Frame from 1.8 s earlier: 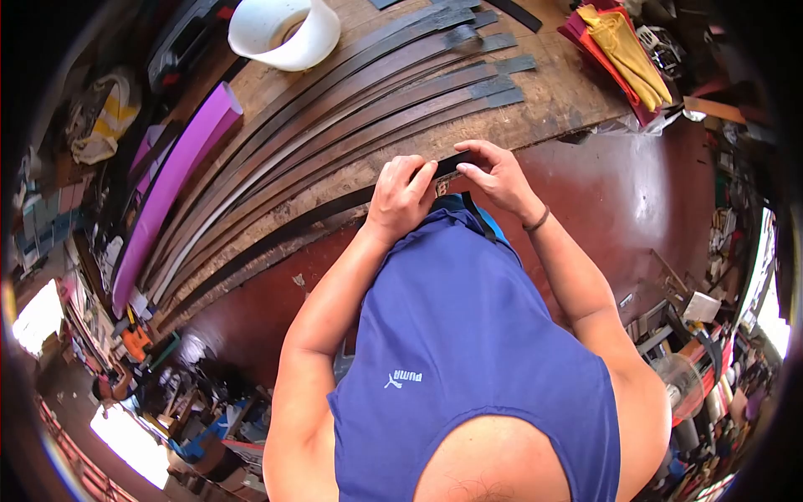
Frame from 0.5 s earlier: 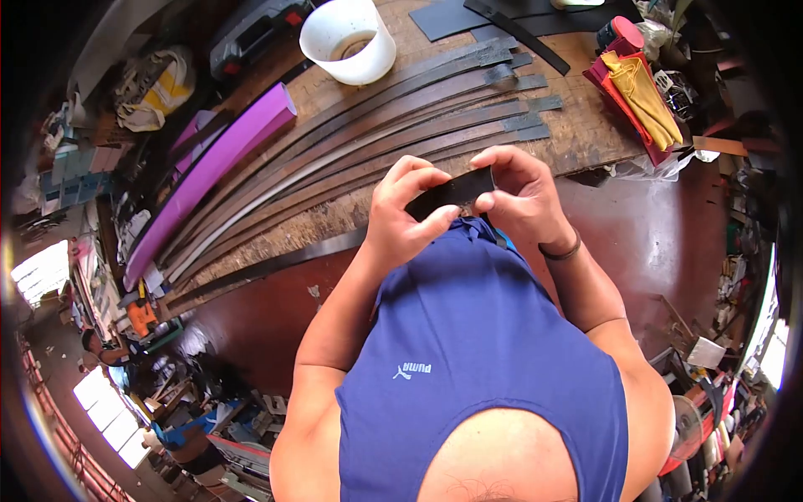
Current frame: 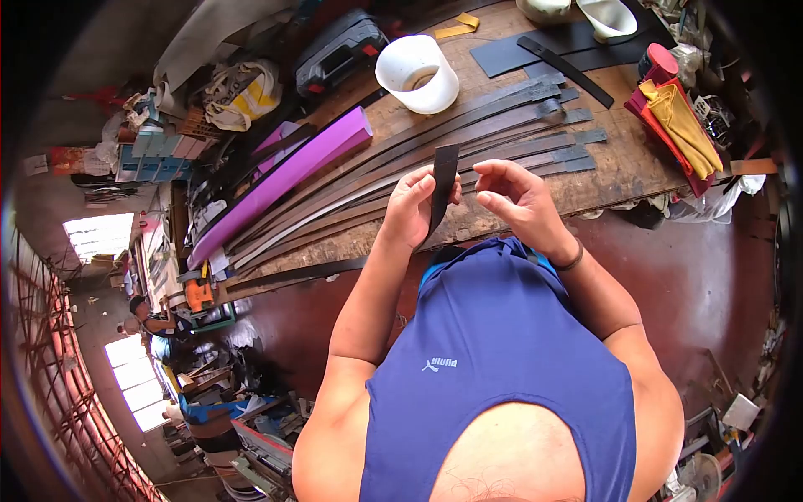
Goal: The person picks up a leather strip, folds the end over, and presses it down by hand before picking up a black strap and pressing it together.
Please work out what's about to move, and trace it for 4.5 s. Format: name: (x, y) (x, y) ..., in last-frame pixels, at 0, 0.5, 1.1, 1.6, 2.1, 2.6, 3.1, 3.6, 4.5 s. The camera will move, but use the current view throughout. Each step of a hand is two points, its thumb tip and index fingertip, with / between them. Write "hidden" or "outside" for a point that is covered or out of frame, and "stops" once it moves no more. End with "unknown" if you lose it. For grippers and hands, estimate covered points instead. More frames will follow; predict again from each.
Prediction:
black leather strip with folded end: (351, 265) (358, 272) (357, 274) (378, 263) (366, 255) (343, 245) (317, 259) (313, 263) (417, 222)
left hand: (427, 179)/(453, 175) (440, 172)/(467, 182) (448, 167)/(474, 174) (518, 188)/(512, 170) (495, 225)/(498, 202) (356, 252)/(336, 231) (265, 269)/(253, 275) (238, 277)/(231, 290) (346, 263)/(321, 247)
right hand: (480, 197)/(473, 169) (476, 183)/(469, 183) (482, 180)/(478, 181) (539, 156)/(522, 142) (566, 172)/(563, 163) (444, 206)/(451, 175) (413, 250)/(414, 213) (407, 253)/(408, 213) (514, 209)/(529, 180)

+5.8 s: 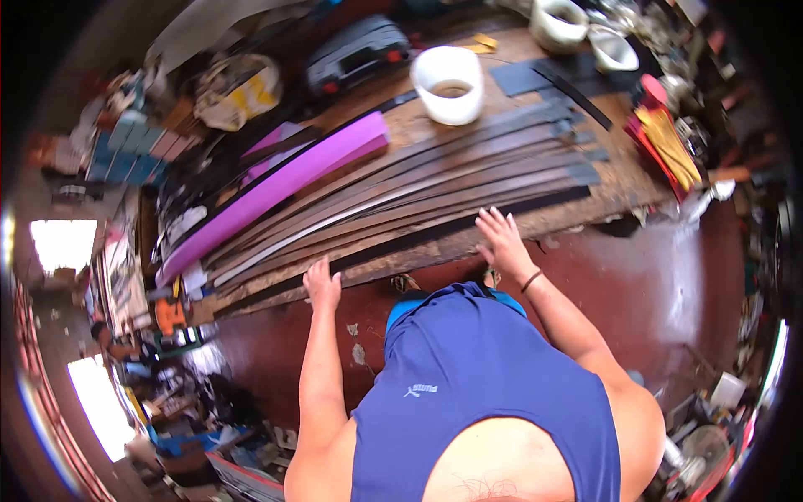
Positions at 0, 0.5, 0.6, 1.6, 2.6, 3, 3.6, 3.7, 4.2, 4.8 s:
black leather strip with folded end: (399, 243) (370, 266) (365, 268) (292, 183) (264, 185) stops
brown leather strip: hidden hidden hidden hidden hidden (337, 213) (376, 205) (399, 209) (425, 253) (372, 256)
left hand: (339, 275)/(325, 256) (326, 276)/(317, 261) (310, 277)/(306, 262) (185, 254)/(180, 236) (252, 218)/(248, 210) (322, 231)/(313, 217) (311, 256)/(303, 234) (291, 266)/(283, 244) (211, 307)/(208, 302) (267, 296)/(258, 282)
right hand: (482, 247)/(481, 219) (455, 233)/(450, 224) (447, 230)/(447, 222) (338, 89)/(340, 77) (568, 397)/(560, 408) (512, 252)/(520, 249) (459, 159)/(441, 160) (516, 133)/(504, 133) (632, 167)/(624, 161) (463, 224)/(482, 205)

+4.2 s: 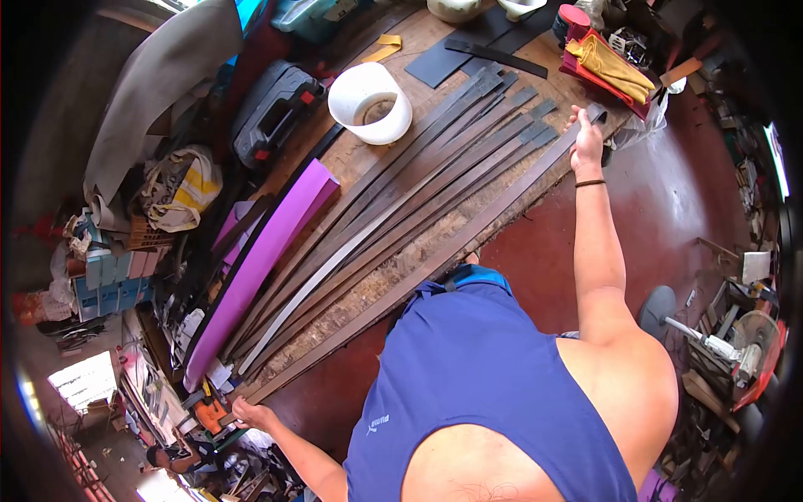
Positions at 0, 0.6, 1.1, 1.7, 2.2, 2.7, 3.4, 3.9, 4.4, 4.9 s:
brown leather strip: (414, 280) (362, 300) (350, 315) (416, 262) stops
glossy black strap: hidden hidden hidden hidden hidden hidden hidden hidden (180, 287) (151, 307)
left hand: (245, 401)/(240, 397) (290, 367)/(277, 358) (290, 369)/(277, 363) (299, 361)/(281, 362) (288, 365)/(276, 367) (214, 327)/(206, 326) (178, 301)/(174, 303) (190, 302)/(181, 299) (189, 305)/(180, 301) (182, 299)/(171, 299)
right hand: (583, 109)/(572, 106) (439, 236)/(450, 210) (407, 279)/(407, 259) (293, 235)/(279, 215) outside (185, 443)/(173, 436) (240, 300)/(235, 290) (187, 288)/(184, 282) (176, 296)/(174, 294) (152, 306)/(152, 300)

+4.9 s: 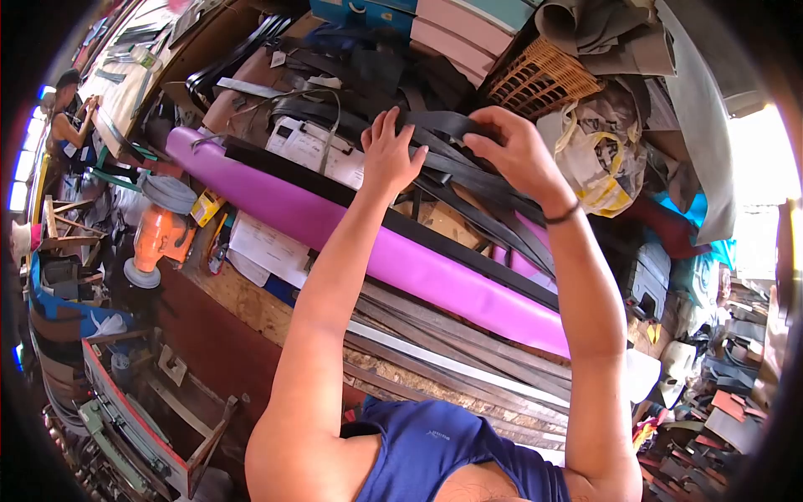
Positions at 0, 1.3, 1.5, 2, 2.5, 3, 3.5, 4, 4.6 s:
glossy black strap: (449, 122) hidden outside (508, 436) (489, 425) (474, 431) (508, 401) (522, 415) (501, 405)
left hand: (418, 152)/(408, 119) (401, 257)/(391, 226) (520, 450)/(541, 414) (543, 463)/(541, 454) (548, 465)/(551, 463) (292, 356)/(282, 351) (323, 321)/(315, 313) (398, 370)/(370, 358) (408, 387)/(382, 374)

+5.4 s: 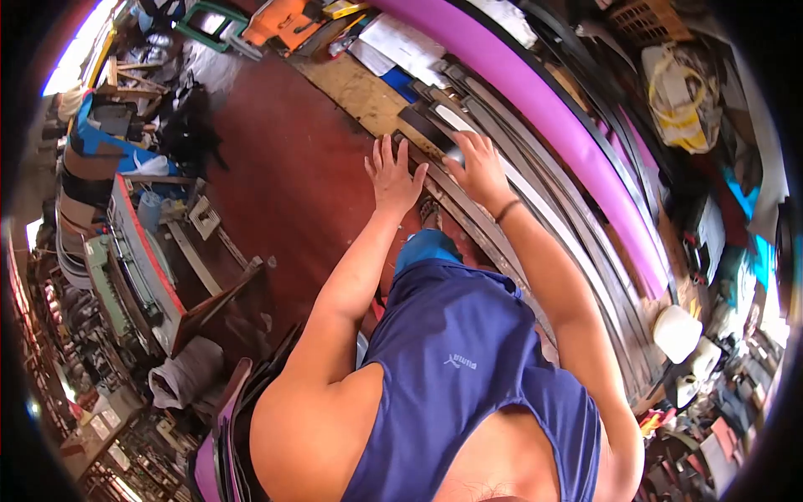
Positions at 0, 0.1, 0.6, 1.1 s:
glossy black strap: (517, 241) (513, 230) (507, 215) (498, 222)
left hand: (424, 166)/(403, 141) (416, 161)/(395, 138) (372, 126)/(363, 130) (380, 127)/(375, 123)
right hand: (450, 161)/(458, 136) (434, 146)/(443, 125) (432, 149)/(429, 143) (414, 161)/(412, 153)

